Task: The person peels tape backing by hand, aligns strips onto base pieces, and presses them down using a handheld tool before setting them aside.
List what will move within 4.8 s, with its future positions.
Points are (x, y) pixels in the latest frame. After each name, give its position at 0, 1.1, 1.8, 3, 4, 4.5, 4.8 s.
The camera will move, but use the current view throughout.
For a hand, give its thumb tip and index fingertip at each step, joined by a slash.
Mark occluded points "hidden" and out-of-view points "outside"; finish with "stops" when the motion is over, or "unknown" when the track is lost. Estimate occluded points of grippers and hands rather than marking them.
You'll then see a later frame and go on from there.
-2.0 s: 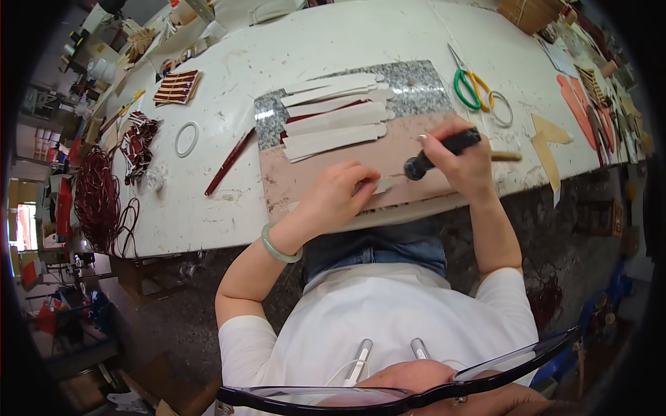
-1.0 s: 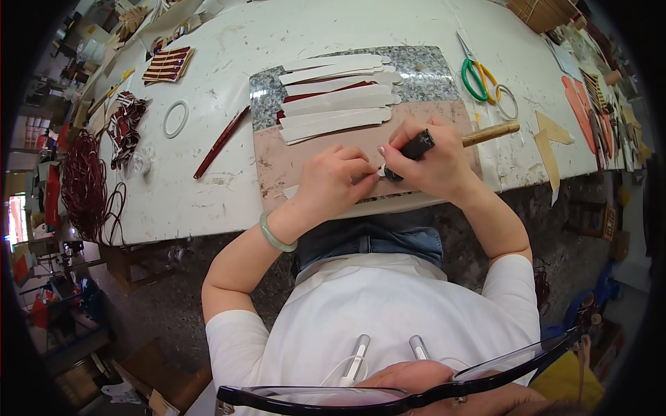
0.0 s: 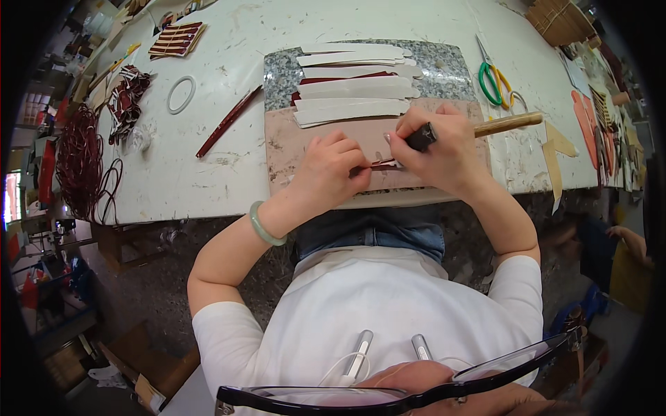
black-headed hammer with wooden handle: (429, 135) (378, 142) (333, 144) (349, 131) (473, 135) stops
red strip with white backing: (359, 167) (342, 171) (323, 177) (340, 171) (235, 121) stops
left hand: (364, 173)/(363, 170) (324, 180)/(325, 175) (298, 192)/(297, 188) (304, 189)/(298, 183) (145, 146)/(144, 141) (138, 138)/(140, 135) (142, 88)/(146, 84)
right hand: (389, 139)/(407, 140) (340, 146)/(352, 149) (301, 161)/(317, 160) (315, 140)/(327, 140) (459, 117)/(463, 125) stops

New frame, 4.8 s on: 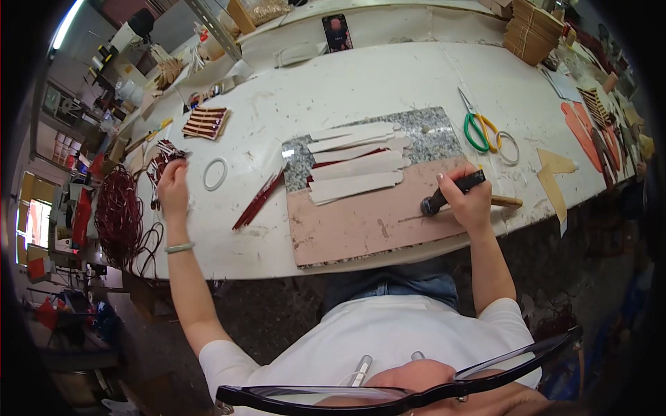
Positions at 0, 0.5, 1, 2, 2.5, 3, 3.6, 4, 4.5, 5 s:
black-headed hammer with wooden handle: (458, 189) (457, 195) (456, 196) (425, 194) (423, 193) (426, 201) (416, 198) (388, 206) (366, 215) (343, 225)
red strip with white backing: (356, 187) (356, 187) (354, 187) (357, 235) (358, 235) (359, 235) (364, 234) (359, 235) (345, 239) (339, 240)
left hand: (180, 168)/(184, 164) (385, 185)/(375, 180) (382, 190)/(376, 175) (392, 237)/(395, 225) (392, 233)/(391, 226) (388, 234)/(390, 227) (374, 235)/(374, 231) (361, 241)/(360, 239) (348, 245)/(343, 244) (331, 251)/(328, 249)
right hand: (440, 177)/(447, 182) (437, 182)/(445, 187) (436, 185)/(445, 189) (398, 199)/(409, 199) (395, 200)/(407, 199) (399, 210)/(409, 211) (387, 206)/(398, 205) (360, 214)/(373, 215) (341, 223)/(353, 223) (319, 231)/(333, 231)

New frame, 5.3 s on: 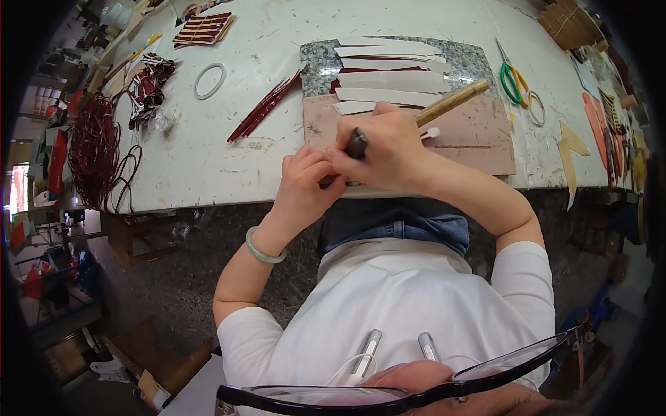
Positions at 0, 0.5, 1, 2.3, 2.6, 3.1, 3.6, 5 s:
black-headed hammer with wooden handle: (364, 142) (354, 150) (424, 122) (503, 138) (468, 121) (463, 117) (469, 125) (428, 119)
red strip with white backing: (369, 156) (368, 159) (379, 162) (270, 106) stops
red strip with white backing: (364, 107) (364, 107) (364, 107) (380, 154) (376, 158) (380, 156) (382, 160) (385, 157)
left hand: (338, 179)/(338, 175) (327, 182)/(327, 179) (343, 173)/(337, 168) (419, 155)/(424, 147) (412, 154)/(421, 144) (419, 162)/(421, 151) (417, 155)/(415, 151) (375, 164)/(376, 159)
right hand: (333, 152)/(350, 152) (325, 157)/(342, 157) (390, 122)/(401, 122) (483, 122)/(490, 129) (439, 118)/(452, 120) (435, 115)/(447, 119) (438, 124)/(452, 128) (396, 124)/(411, 125)

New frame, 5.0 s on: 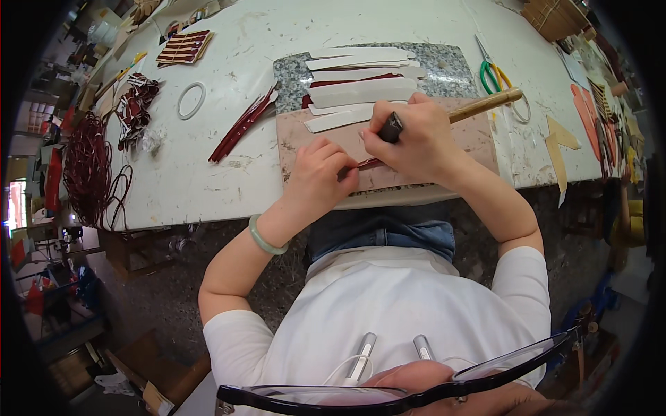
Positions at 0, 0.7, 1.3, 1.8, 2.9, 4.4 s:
black-headed hammer with wooden handle: (398, 127) (357, 131) (331, 145) (319, 156) (488, 129) (440, 115)
red strip with white backing: (362, 165) (338, 173) (327, 179) (330, 172) (245, 124) (245, 124)
red strip with white backing: (346, 120) (346, 120) (346, 120) (346, 120) (346, 120) (350, 167)
left hand: (350, 174)/(351, 169) (323, 185)/(323, 182) (311, 192)/(310, 189) (308, 196)/(307, 194) (216, 147)/(210, 145) (384, 171)/(399, 157)
right hand: (365, 135)/(380, 135) (324, 146)/(341, 147) (303, 157)/(318, 153) (293, 168)/(306, 166) (474, 111)/(481, 121) (408, 116)/(422, 116)

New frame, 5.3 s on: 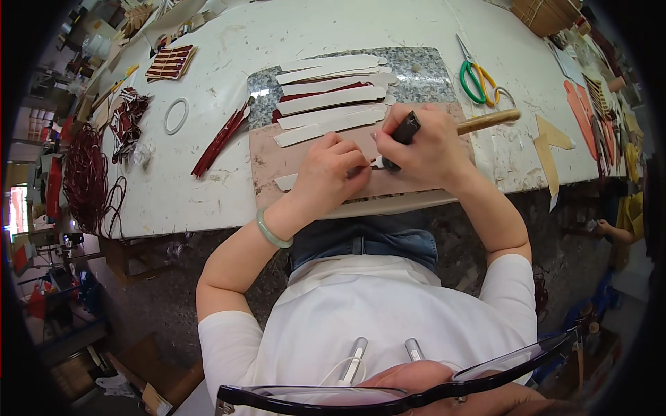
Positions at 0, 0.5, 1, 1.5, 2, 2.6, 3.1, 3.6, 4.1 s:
black-headed hammer with wooden handle: (409, 131) (397, 132) (376, 129) (355, 136) (318, 151) (304, 152) (286, 169) (280, 184) (398, 131)
red strip with white backing: (331, 174) (339, 173) (335, 173) (320, 178) (306, 189) (292, 195) (298, 189) (303, 186) (320, 166)
left hand: (365, 172)/(366, 165) (352, 174)/(353, 168) (336, 178)/(337, 173) (320, 182)/(320, 177) (306, 194)/(303, 191) (289, 204)/(288, 198) (286, 206)/(281, 206) (252, 205)/(249, 195) (286, 184)/(279, 179)
right hand: (375, 135)/(391, 136) (364, 137)/(378, 139) (343, 142)/(359, 142) (325, 147)/(340, 149) (289, 163)/(305, 163) (276, 172)/(289, 169) (264, 186)/(275, 183) (257, 198)/(268, 192) (370, 126)/(382, 126)

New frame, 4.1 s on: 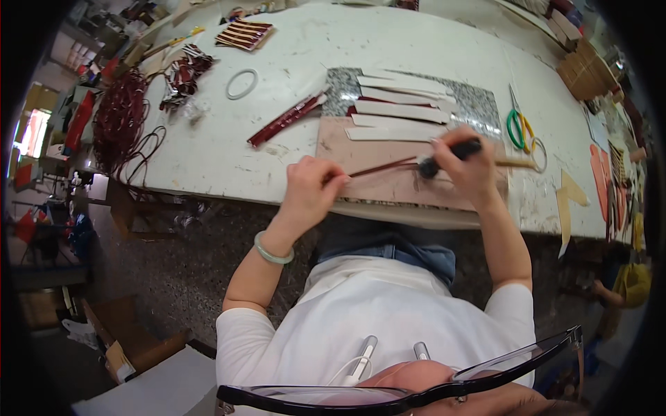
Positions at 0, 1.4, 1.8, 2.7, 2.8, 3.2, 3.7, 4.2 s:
black-headed hammer with wooden handle: (456, 154) (493, 174) (494, 174) (472, 157) (472, 156) (469, 150) (470, 163) (471, 167)
red strip with white backing: (385, 166) (288, 119) stops
red strip with white backing: (395, 134) (400, 134) (402, 144) (388, 176) stops
left hand: (341, 177)/(336, 171) (427, 119)/(426, 105) (438, 163)/(445, 149) (421, 180)/(424, 170) (420, 182)/(425, 172) (415, 188)/(429, 180) (419, 183)/(422, 178) (419, 184)/(420, 180)
right hand: (434, 144)/(443, 147) (481, 158)/(486, 166) (482, 158)/(487, 166) (447, 151)/(456, 154) (446, 150)/(456, 154) (445, 147)/(455, 151) (445, 160)/(456, 164) (442, 161)/(454, 165)

